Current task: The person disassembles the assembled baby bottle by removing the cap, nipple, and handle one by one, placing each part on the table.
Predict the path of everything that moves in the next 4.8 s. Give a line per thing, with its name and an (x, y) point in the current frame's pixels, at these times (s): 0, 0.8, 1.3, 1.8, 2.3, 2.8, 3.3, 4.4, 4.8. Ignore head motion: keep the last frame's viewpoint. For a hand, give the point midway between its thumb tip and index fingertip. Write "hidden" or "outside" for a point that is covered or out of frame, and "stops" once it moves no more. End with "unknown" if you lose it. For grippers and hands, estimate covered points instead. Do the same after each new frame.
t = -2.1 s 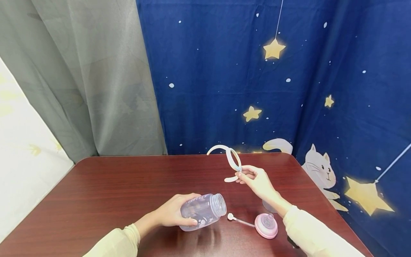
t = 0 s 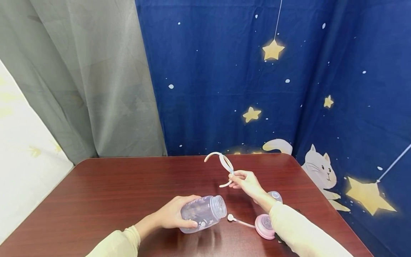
white curved bottle handle: (225, 163) (226, 167) (228, 168) (229, 171) (230, 173) stops
right hand: (227, 177) (226, 180) (227, 181) (229, 183) (229, 186) (231, 188) (230, 189) (234, 183) (235, 179)

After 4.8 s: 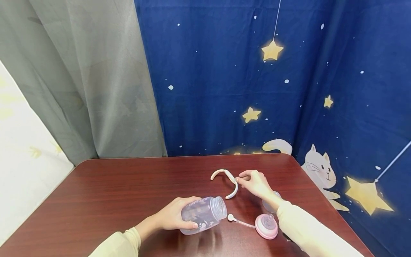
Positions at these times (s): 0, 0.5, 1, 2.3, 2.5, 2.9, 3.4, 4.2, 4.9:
clear plastic baby bottle: (204, 214) (204, 215) (204, 215) (202, 210) stops
right hand: (234, 179) (235, 178) (236, 176) (235, 177) (236, 177) (236, 178) (236, 180) (233, 189) (232, 192)

